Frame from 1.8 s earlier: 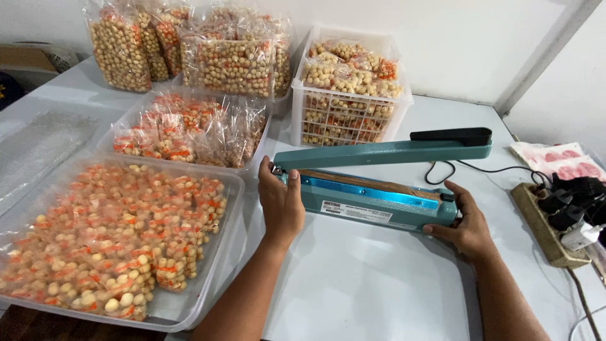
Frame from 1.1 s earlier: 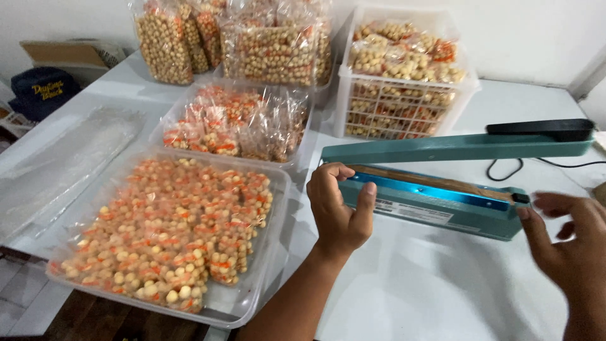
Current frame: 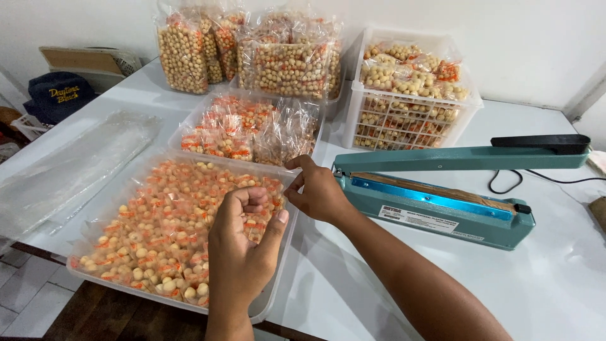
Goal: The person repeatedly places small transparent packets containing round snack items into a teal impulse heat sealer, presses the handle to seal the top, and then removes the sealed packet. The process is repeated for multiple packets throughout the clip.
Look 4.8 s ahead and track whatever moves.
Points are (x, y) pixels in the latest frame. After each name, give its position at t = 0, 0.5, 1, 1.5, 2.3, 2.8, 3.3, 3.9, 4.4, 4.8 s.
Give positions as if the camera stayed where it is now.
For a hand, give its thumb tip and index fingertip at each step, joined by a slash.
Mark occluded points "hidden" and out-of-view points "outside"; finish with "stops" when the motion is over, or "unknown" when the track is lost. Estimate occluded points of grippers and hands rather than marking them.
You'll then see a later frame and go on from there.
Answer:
small clear packet of round snacks: hidden hidden (387, 208) (432, 218) (416, 214) (420, 211) (418, 206) (415, 207) (413, 215) (418, 217)
left hand: (280, 213)/(263, 195) (276, 209)/(261, 196) (374, 205)/(348, 168) (432, 209)/(428, 206) (413, 202)/(407, 199) (430, 230)/(422, 204) (427, 225)/(420, 199) (426, 227)/(412, 203) (419, 210)/(414, 203) (424, 211)/(418, 209)
right hand: (287, 195)/(289, 170) (292, 182)/(291, 164) (404, 188)/(418, 174) (459, 211)/(472, 198) (430, 217)/(431, 212) (437, 214)/(436, 209) (422, 231)/(425, 215) (425, 222)/(425, 209) (421, 227)/(419, 215) (429, 219)/(429, 215)

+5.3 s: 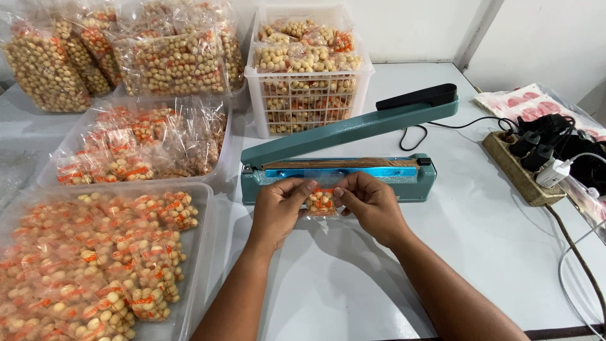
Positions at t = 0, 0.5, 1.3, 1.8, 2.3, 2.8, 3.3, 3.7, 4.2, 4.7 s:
small clear packet of round snacks: (322, 198) (321, 197) (316, 196) (316, 196) (320, 189) (315, 187) stops
left hand: (316, 180)/(317, 186) (313, 179)/(315, 185) (301, 174)/(304, 180) (300, 174)/(303, 181) (328, 197)/(310, 186) (320, 186)/(307, 185) (324, 189)/(311, 186) (322, 186)/(307, 182) (320, 187)/(298, 180) (318, 185)/(301, 183)
right hand: (336, 191)/(335, 191) (338, 186)/(337, 183) (333, 180)/(329, 184) (334, 178)/(331, 184) (338, 173)/(333, 180) (327, 183)/(333, 179) (327, 195)/(331, 181) (329, 192)/(332, 180) stops

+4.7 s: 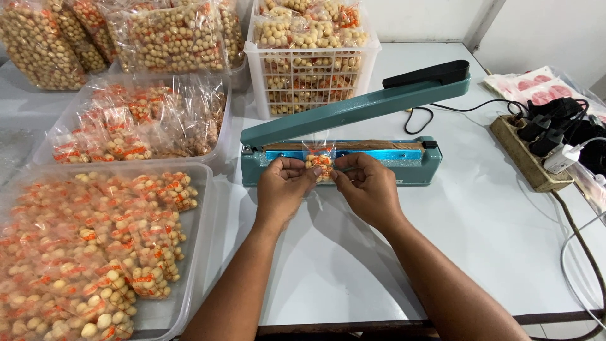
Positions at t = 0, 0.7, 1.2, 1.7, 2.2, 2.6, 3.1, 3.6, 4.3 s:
right hand: (335, 177)/(338, 166) (401, 80)/(411, 47) (381, 79)/(400, 31) (378, 99)/(394, 76) (382, 111)/(395, 89) (382, 116)/(395, 94) (383, 122)/(393, 102) (382, 122)/(392, 108) (387, 118)/(399, 89)

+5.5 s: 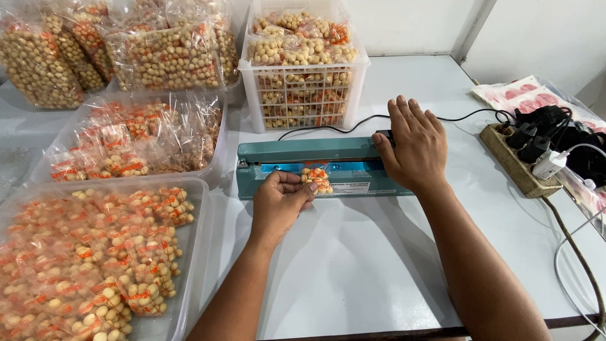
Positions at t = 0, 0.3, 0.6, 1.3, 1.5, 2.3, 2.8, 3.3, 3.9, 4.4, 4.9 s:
left hand: (317, 183)/(299, 180) (317, 183)/(299, 180) (317, 183)/(299, 180) (315, 184)/(299, 181) (316, 184)/(299, 180) (309, 177)/(301, 179) (310, 173)/(302, 169) (305, 174)/(304, 170) (311, 178)/(303, 177) (315, 181)/(313, 172) (310, 177)/(310, 175)
right hand: (376, 131)/(391, 103) (376, 131)/(389, 104) (376, 131)/(389, 106) (371, 113)/(387, 88) (370, 100)/(387, 78) (351, 175)/(356, 183) (329, 169)/(329, 181) (322, 169)/(322, 170) (327, 184)/(326, 177) (334, 184)/(336, 182) (333, 182)/(336, 183)

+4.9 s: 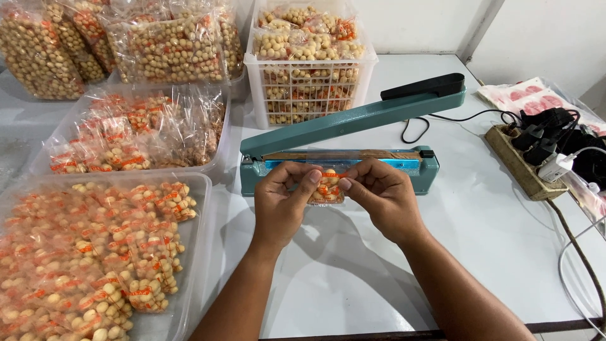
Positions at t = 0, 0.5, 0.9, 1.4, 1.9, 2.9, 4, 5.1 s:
left hand: (317, 174)/(316, 172) (325, 177)/(321, 169) (327, 176)/(327, 174) (328, 175)/(328, 176) (343, 190)/(333, 173) (324, 178)/(326, 171) stops

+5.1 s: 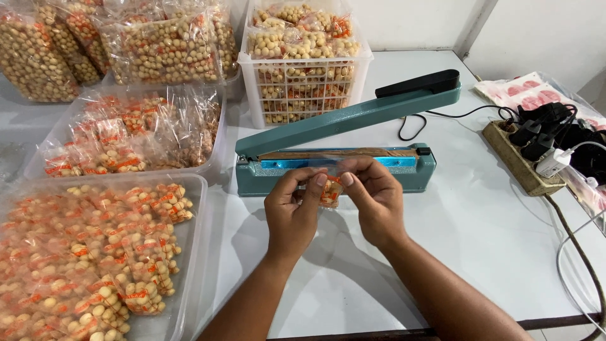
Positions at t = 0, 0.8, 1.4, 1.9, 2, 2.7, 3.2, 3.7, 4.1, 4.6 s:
small clear packet of round snacks: (329, 188) (334, 203) (322, 196) (328, 202) (328, 200) (330, 204) (325, 193) (324, 201) (326, 211) (324, 220)
left hand: (322, 176)/(324, 171) (337, 185)/(340, 184) (328, 184)/(321, 173) (328, 174)/(332, 189) (334, 177)/(333, 188) (330, 182)/(326, 193) (322, 187)/(318, 194) (327, 194)/(324, 197) (318, 198)/(318, 204) (314, 201)/(314, 206)
right hand: (343, 175)/(338, 169) (338, 184)/(335, 180) (350, 187)/(349, 186) (334, 194)/(337, 194) (329, 195)/(336, 196) (332, 197)/(333, 195) (337, 192)/(338, 193) (335, 191)/(336, 193) (332, 200)/(338, 199) (336, 197)/(341, 202)

